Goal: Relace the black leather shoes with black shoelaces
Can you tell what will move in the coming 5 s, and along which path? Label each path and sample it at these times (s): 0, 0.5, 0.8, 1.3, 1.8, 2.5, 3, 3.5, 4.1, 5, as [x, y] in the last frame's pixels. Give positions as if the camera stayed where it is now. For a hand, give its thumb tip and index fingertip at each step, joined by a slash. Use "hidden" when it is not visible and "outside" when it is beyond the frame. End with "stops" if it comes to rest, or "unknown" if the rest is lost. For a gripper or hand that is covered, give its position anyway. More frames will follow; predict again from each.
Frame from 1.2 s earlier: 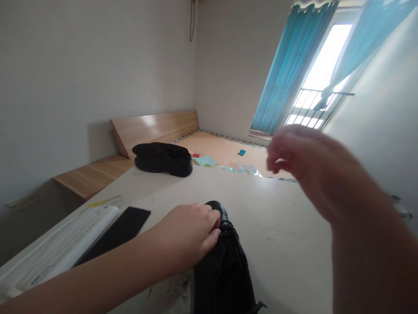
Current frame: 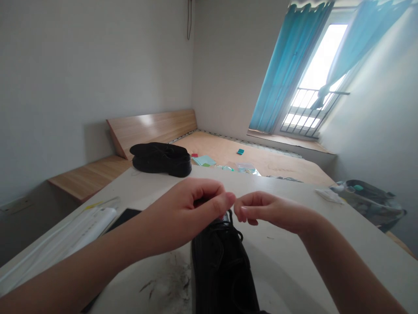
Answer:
black leather shoe: [221, 266] [226, 268] [227, 268] [226, 267] [227, 273] [228, 268] [228, 268] [230, 268] [227, 267] [232, 268]
black shoelace: [231, 227] [230, 225] [242, 230] [250, 223] [237, 223] [257, 199] [244, 224] [225, 177] [240, 223] [220, 193]
left hand: [237, 199]/[218, 227] [220, 228]/[214, 236] [222, 233]/[214, 240] [229, 233]/[221, 241] [245, 209]/[242, 240] [218, 225]/[217, 227] [226, 220]/[223, 228] [215, 168]/[223, 170] [204, 227]/[199, 237] [230, 190]/[228, 207]
right hand: [234, 214]/[241, 224] [227, 219]/[237, 227] [231, 209]/[240, 221] [253, 193]/[269, 217] [238, 227]/[240, 232] [278, 175]/[290, 205] [248, 222]/[256, 240] [234, 215]/[230, 236] [242, 218]/[246, 235] [218, 220]/[212, 228]

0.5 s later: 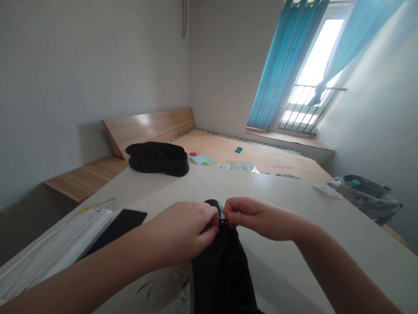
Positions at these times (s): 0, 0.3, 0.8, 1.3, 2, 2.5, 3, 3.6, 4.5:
black shoelace: [225, 223] [237, 228] [245, 220] [232, 221] [252, 196] [237, 222] [218, 174] [236, 220] [213, 191]
left hand: [216, 227]/[210, 234] [218, 231]/[211, 239] [226, 231]/[218, 240] [238, 206]/[235, 238] [214, 223]/[214, 225] [222, 218]/[219, 226] [205, 165]/[214, 168] [200, 225]/[196, 236] [224, 188]/[223, 205]
right hand: [224, 217]/[233, 225] [226, 207]/[236, 219] [248, 191]/[264, 214] [234, 225]/[237, 229] [272, 171]/[285, 201] [242, 220]/[251, 238] [229, 213]/[226, 234] [239, 216]/[243, 232] [213, 219]/[208, 226]

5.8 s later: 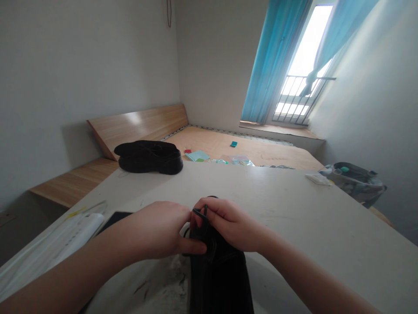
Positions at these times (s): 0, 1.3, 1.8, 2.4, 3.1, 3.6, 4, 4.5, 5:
black leather shoe: [219, 264] [214, 265] [214, 253] [222, 266] [233, 265] [233, 265] [230, 266] [227, 266] [207, 279]
black shoelace: [200, 215] [265, 234] stops
black insole: hidden hidden hidden [259, 291] [257, 205] [271, 225] [269, 221] [267, 199] [245, 250]
left hand: [200, 248]/[193, 237] [210, 236]/[211, 239] [212, 231]/[212, 238] [213, 237]/[220, 238] [224, 286]/[234, 258] [222, 284]/[230, 263] outside/[235, 261] outside/[231, 248] outside/[222, 274]
right hand: [199, 212]/[196, 228] [233, 304]/outside unknown

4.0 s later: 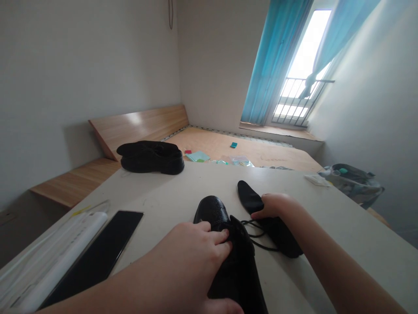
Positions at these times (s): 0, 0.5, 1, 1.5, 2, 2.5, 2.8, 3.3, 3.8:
black leather shoe: [234, 262] [230, 262] [211, 274] [205, 254] [207, 275] [206, 260] stops
black shoelace: [258, 234] [258, 234] [258, 234] [258, 234] [258, 234] [258, 234] [261, 229] hidden [218, 209]
black insole: [269, 221] [268, 199] [248, 247] [247, 252] [239, 258] stops
left hand: outside/[238, 257] outside/[234, 245] outside/[226, 269] [213, 266]/[209, 237] [214, 261]/[217, 235] [192, 244]/[195, 220] [186, 246]/[219, 224] [136, 208]/[134, 211] [128, 239]/[108, 220]
right hand: [256, 211]/[263, 207] [254, 182]/[253, 190] [230, 216]/[242, 227] [237, 227]/[260, 243] [223, 233]/[258, 256] [268, 254]/[254, 208] [272, 233]/[269, 237] [253, 194]/[247, 198] [229, 238]/[222, 229]

